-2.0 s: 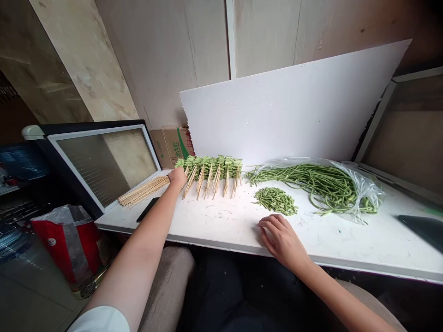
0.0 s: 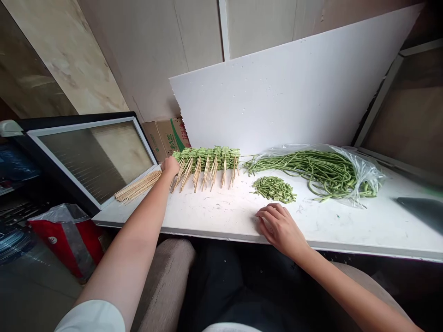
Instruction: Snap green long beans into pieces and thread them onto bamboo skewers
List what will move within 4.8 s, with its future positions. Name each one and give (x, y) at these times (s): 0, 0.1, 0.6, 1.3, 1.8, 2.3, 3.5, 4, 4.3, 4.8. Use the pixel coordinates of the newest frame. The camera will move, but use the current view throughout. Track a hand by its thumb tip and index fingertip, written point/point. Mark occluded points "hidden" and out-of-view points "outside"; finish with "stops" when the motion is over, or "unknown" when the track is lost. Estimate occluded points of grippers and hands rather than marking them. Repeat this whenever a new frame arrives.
left hand: (178, 165)/(177, 165) (178, 164)/(177, 164) (177, 163)/(176, 162) (187, 162)/(186, 164) (189, 164)/(186, 164) (187, 168)/(185, 168) (212, 203)/(215, 206) unknown

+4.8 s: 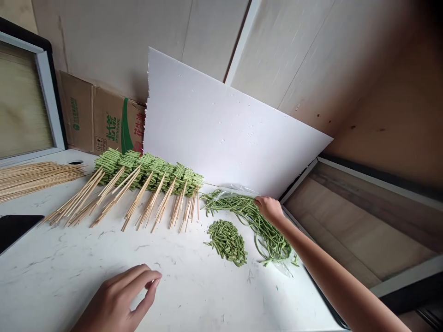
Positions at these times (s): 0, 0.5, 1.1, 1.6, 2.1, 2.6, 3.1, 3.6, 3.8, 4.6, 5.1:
long green bean: (262, 210) (282, 210) (246, 203) (195, 246) (179, 259) outside outside outside hidden hidden hidden
left hand: (152, 284)/(161, 283) (144, 291)/(155, 294) (134, 300)/(143, 298) outside/(171, 275) (151, 297)/(159, 265) (131, 277)/(134, 255) outside/(200, 292) outside/(186, 315) outside/(185, 322) outside outside
right hand: (256, 202)/(256, 204) (267, 178)/(262, 178) (246, 133)/(233, 134) unknown

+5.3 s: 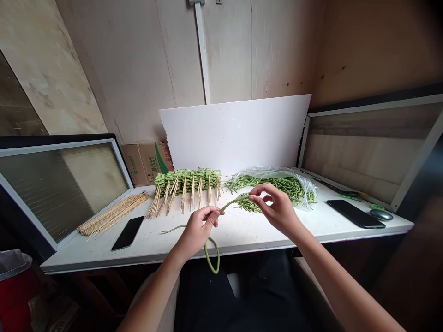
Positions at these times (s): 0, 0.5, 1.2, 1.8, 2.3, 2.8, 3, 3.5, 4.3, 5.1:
long green bean: (216, 272) (214, 269) (217, 267) (221, 267) (222, 267) (214, 271) (211, 271) (209, 272) (207, 272) (212, 277)
left hand: (220, 209)/(223, 216) (219, 211)/(223, 216) (224, 220)/(230, 230) (227, 223)/(232, 235) (228, 223)/(233, 235) (223, 216)/(229, 225) (222, 215)/(229, 223) (226, 216)/(229, 218) (229, 221)/(226, 235) (228, 218)/(228, 223)
right hand: (250, 196)/(251, 197) (254, 198)/(254, 197) (254, 211)/(257, 211) (247, 216)/(250, 216) (246, 215)/(250, 216) (251, 206)/(248, 196) (251, 206)/(252, 200) (250, 204)/(245, 201) (252, 199)/(250, 203) (246, 206)/(240, 204)

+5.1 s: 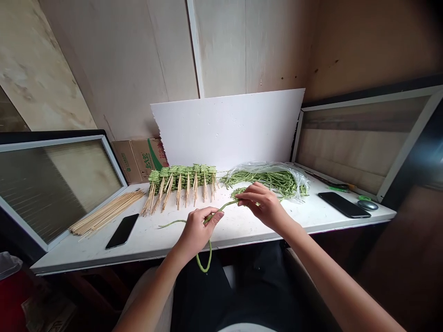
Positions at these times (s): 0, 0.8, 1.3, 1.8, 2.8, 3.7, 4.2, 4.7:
short green bean end piece: hidden hidden (273, 180) (275, 182) (265, 188) (255, 195) stops
left hand: (223, 212)/(223, 217) (229, 220)/(226, 233) (221, 216)/(221, 226) (219, 212)/(220, 215) (209, 209)/(213, 207) stops
right hand: (240, 200)/(234, 198) (248, 199)/(240, 205) (272, 182)/(268, 187) (276, 180)/(269, 180) (271, 189)/(269, 186) (258, 195)/(256, 196) stops

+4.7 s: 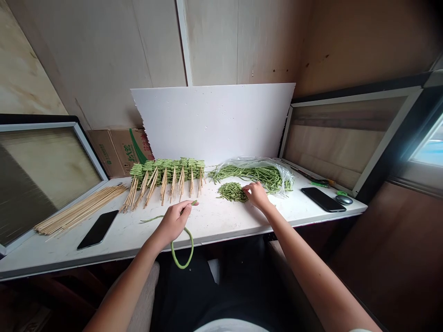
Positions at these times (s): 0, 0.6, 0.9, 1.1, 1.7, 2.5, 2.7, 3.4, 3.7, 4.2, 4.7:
long green bean: (186, 266) (187, 264) (186, 262) (186, 262) (186, 254) (179, 249) (175, 235) (176, 235) (173, 238) (170, 250) (171, 249)
short green bean piece: hidden hidden hidden hidden hidden hidden hidden hidden (211, 218) (221, 209) hidden
left hand: (193, 205)/(197, 203) (196, 206)/(201, 195) (200, 207)/(203, 192) (202, 209)/(200, 189) (199, 206)/(199, 203) (201, 209)/(202, 204) (200, 209)/(203, 204) (201, 216)/(208, 219) (198, 217)/(207, 224) (197, 210)/(201, 216) (202, 215)/(204, 219)
right hand: (246, 190)/(242, 190) (234, 184)/(231, 181) (204, 217)/(205, 197) (200, 214)/(203, 207) (206, 207)/(204, 203) (208, 206)/(206, 201) (208, 206)/(207, 204) (208, 213)/(206, 218) (206, 217)/(209, 222) (216, 210)/(217, 209) (206, 216)/(210, 210)

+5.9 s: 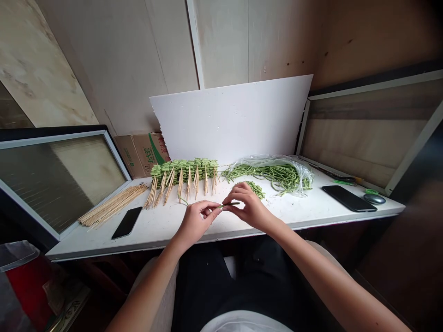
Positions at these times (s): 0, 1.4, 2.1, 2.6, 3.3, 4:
long green bean: (195, 226) (196, 224) (188, 216) (191, 236) (188, 212) (186, 214)
short green bean piece: hidden hidden (228, 213) (238, 207) (239, 209) hidden
left hand: (221, 209)/(221, 207) (221, 211)/(223, 209) (224, 212)/(224, 221) (217, 207)/(219, 210) (217, 208)/(218, 197) (220, 212)/(219, 211)
right hand: (223, 209)/(224, 205) (224, 205)/(222, 208) (221, 211)/(224, 214) (232, 204)/(236, 206) (233, 197)/(229, 203) (224, 208)/(225, 207)

